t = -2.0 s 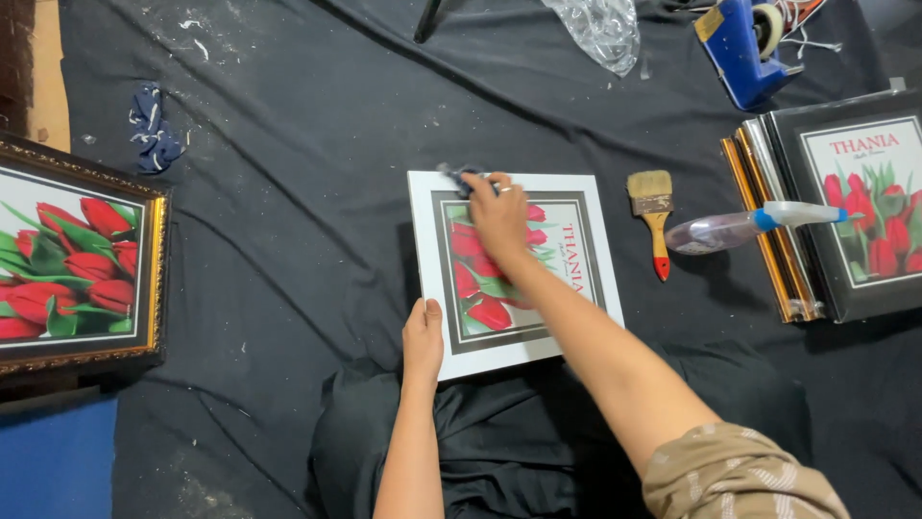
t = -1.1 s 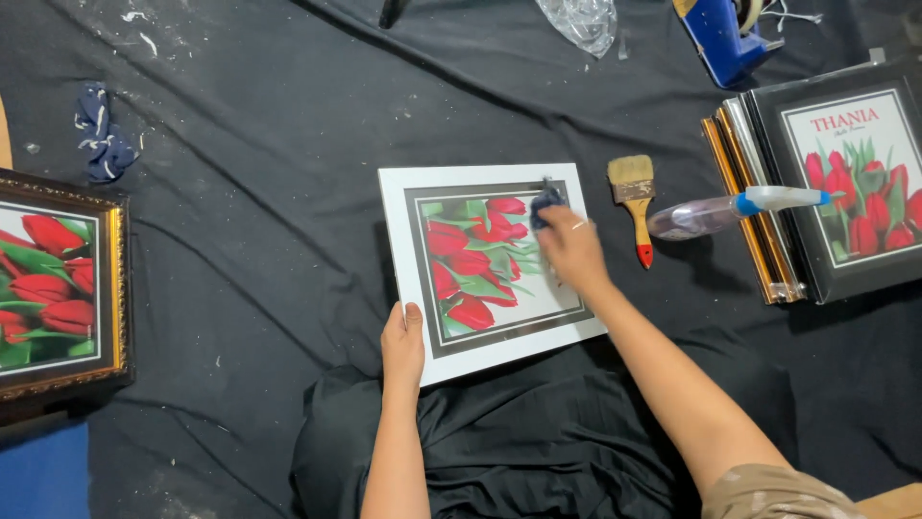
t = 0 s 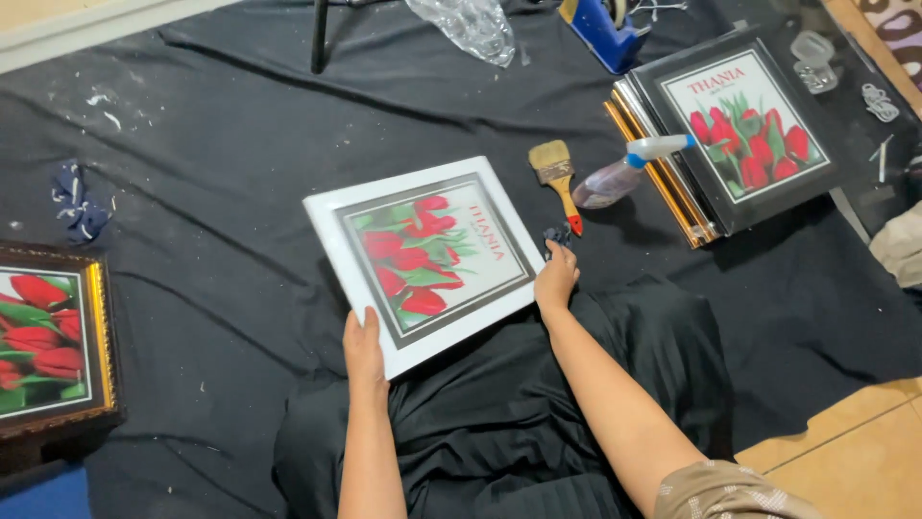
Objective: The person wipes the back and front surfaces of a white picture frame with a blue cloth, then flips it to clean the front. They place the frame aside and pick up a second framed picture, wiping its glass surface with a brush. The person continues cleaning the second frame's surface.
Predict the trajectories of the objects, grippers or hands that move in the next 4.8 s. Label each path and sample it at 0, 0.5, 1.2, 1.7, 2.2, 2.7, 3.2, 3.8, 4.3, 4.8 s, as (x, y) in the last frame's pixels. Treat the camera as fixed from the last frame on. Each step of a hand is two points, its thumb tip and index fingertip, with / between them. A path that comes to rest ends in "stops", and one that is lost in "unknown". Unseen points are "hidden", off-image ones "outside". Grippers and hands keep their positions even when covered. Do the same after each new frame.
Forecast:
white picture frame with tulip print: (428, 262) (401, 255) (476, 347) (504, 227) (764, 93) (772, 103) (762, 117) (751, 121) stops
dark blue patterned cloth: (558, 239) (542, 242) (542, 242) (542, 242) (542, 242) (542, 242) (542, 242) (542, 242) (535, 246) (500, 235)
left hand: (367, 305)/(367, 294) (399, 325)/(377, 316) (399, 381)/(416, 357) (441, 305)/(468, 281) (543, 198)/(526, 189) (556, 270)/(539, 231) (555, 267)/(539, 228) (554, 270)/(538, 230) (491, 256)/(488, 230) (283, 298)/(280, 291)
right hand: (551, 262)/(547, 243) (473, 289)/(468, 276) (573, 325)/(547, 294) (579, 322)/(550, 307) (797, 197)/(778, 180) (801, 170)/(787, 168) (776, 180)/(772, 180) (727, 192)/(749, 169) (553, 227)/(561, 206) (491, 237)/(488, 211)

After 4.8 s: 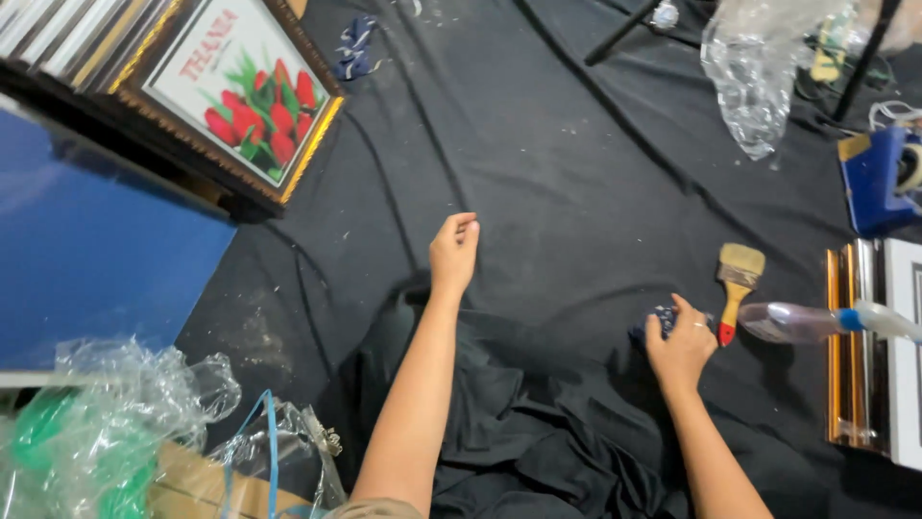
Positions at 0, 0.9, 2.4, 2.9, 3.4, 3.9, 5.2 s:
dark blue patterned cloth: (661, 321) (714, 393) stops
brown and gold picture frame with tulip print: (238, 94) (293, 89) (580, 237) (618, 261) (615, 270) (608, 269) (623, 269)
wooden paintbrush with red tip: (736, 285) (736, 285) (736, 285) (736, 285) (736, 285) (736, 285) (766, 319)
left hand: (473, 223)/(473, 215) (237, 117)/(208, 130) (523, 257)/(532, 265) (559, 265)/(576, 277) (569, 294)/(554, 317) (575, 321)/(557, 323) (522, 325)/(510, 261)
right hand: (655, 317)/(675, 296) (378, 192)/(370, 190) (665, 306)/(655, 322) (716, 370)/(719, 352) (717, 373)/(722, 353) (701, 385)/(694, 377) (733, 357)/(751, 363)

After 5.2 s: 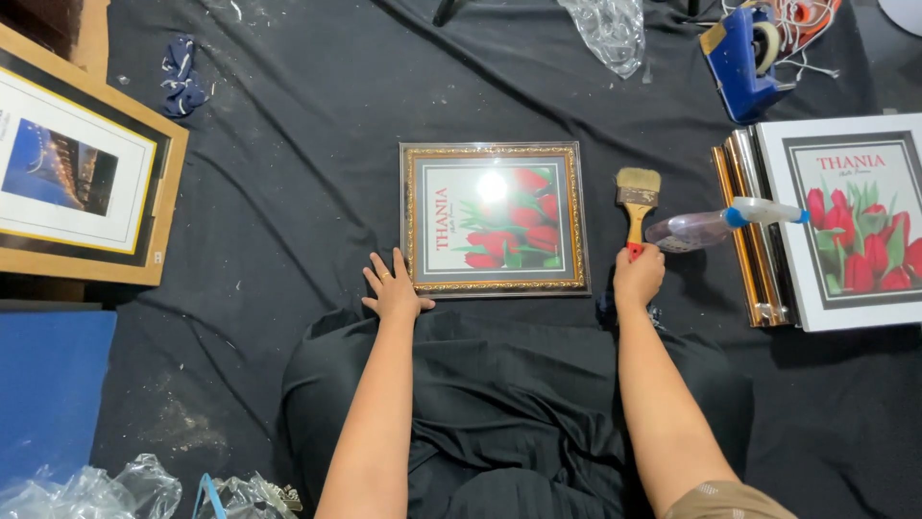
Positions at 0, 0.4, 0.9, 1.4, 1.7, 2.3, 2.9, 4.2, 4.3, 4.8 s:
wooden paintbrush with red tip: (637, 206) (620, 229) (467, 268) (414, 273) (438, 247) (522, 230) (394, 227) (548, 160) (598, 155) (462, 132)
left hand: (431, 306)/(395, 252) (430, 304)/(396, 251) (404, 237)/(396, 248) (345, 243)/(372, 239) (332, 250)/(363, 242) (361, 237)/(384, 235) (355, 238)/(377, 235) (416, 241)/(397, 228) stops
right hand: (627, 251)/(643, 249) (635, 226)/(643, 225) (471, 271)/(466, 260) (412, 271)/(414, 267) (433, 246)/(435, 248) (531, 227)/(532, 228) (395, 228)/(400, 227) (558, 152)/(561, 149) (607, 141)/(610, 142) (468, 122)/(470, 121)

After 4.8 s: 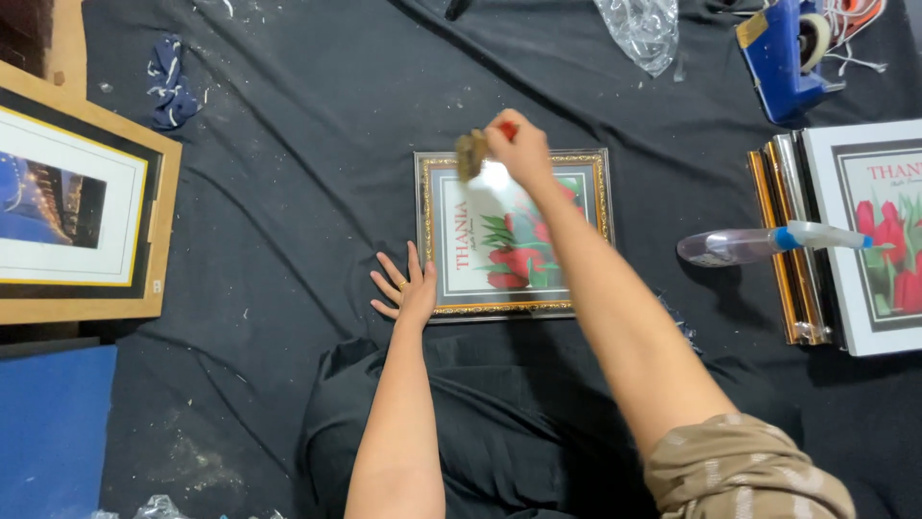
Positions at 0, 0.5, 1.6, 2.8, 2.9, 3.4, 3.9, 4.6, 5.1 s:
wooden paintbrush with red tip: (484, 146) (548, 146) (512, 223) (444, 295) (483, 293) (548, 314) (536, 310) (624, 255) (618, 128)
left hand: (430, 264)/(409, 246) (433, 265)/(411, 246) (426, 258)/(404, 245) (383, 290)/(385, 291) (387, 288)/(387, 289) (404, 287)/(400, 288) (399, 285)/(404, 286) (464, 301)/(428, 274) (465, 286)/(426, 265)
right hand: (490, 133)/(491, 132) (548, 142)/(553, 136) (518, 210)/(519, 211) (452, 287)/(450, 284) (495, 287)/(493, 282) (557, 307)/(554, 309) (550, 304)/(547, 298) (643, 223)/(652, 237) (640, 117)/(641, 126)

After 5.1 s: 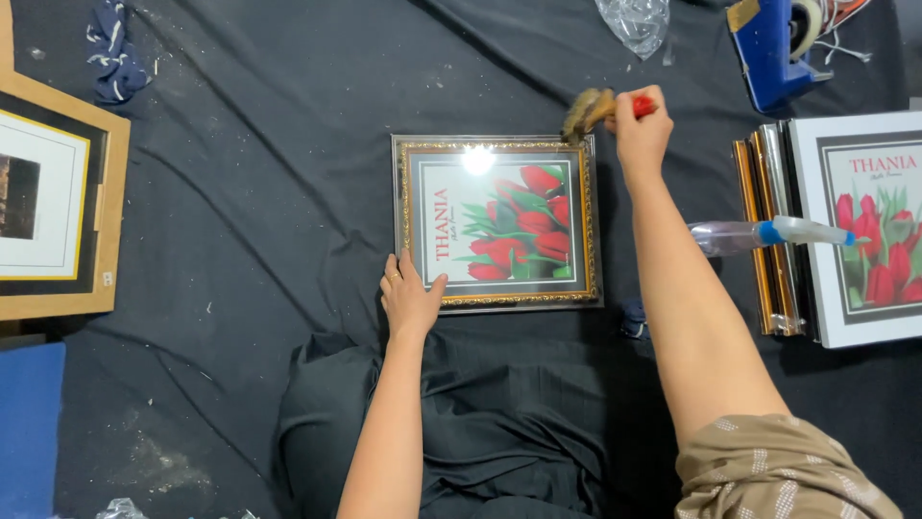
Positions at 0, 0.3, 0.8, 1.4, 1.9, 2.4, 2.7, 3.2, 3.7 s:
wooden paintbrush with red tip: (602, 110) (558, 195) (526, 206) (462, 304) (432, 135) (410, 249) (420, 106) (606, 131) (403, 174)
left hand: (443, 274)/(402, 251) (444, 276)/(405, 253) (441, 273)/(405, 252) (407, 248)/(401, 249) (383, 246)/(390, 247) (322, 263)/(345, 242) (345, 254)/(365, 238) (372, 245)/(393, 240) (369, 246)/(387, 242)
right hand: (626, 98)/(626, 108) (574, 215)/(568, 198) (531, 202)/(531, 197) (477, 314)/(472, 308) (445, 157)/(432, 139) (410, 249)/(409, 245) (417, 90)/(427, 98) (634, 105)/(643, 115) (395, 175)/(402, 174)

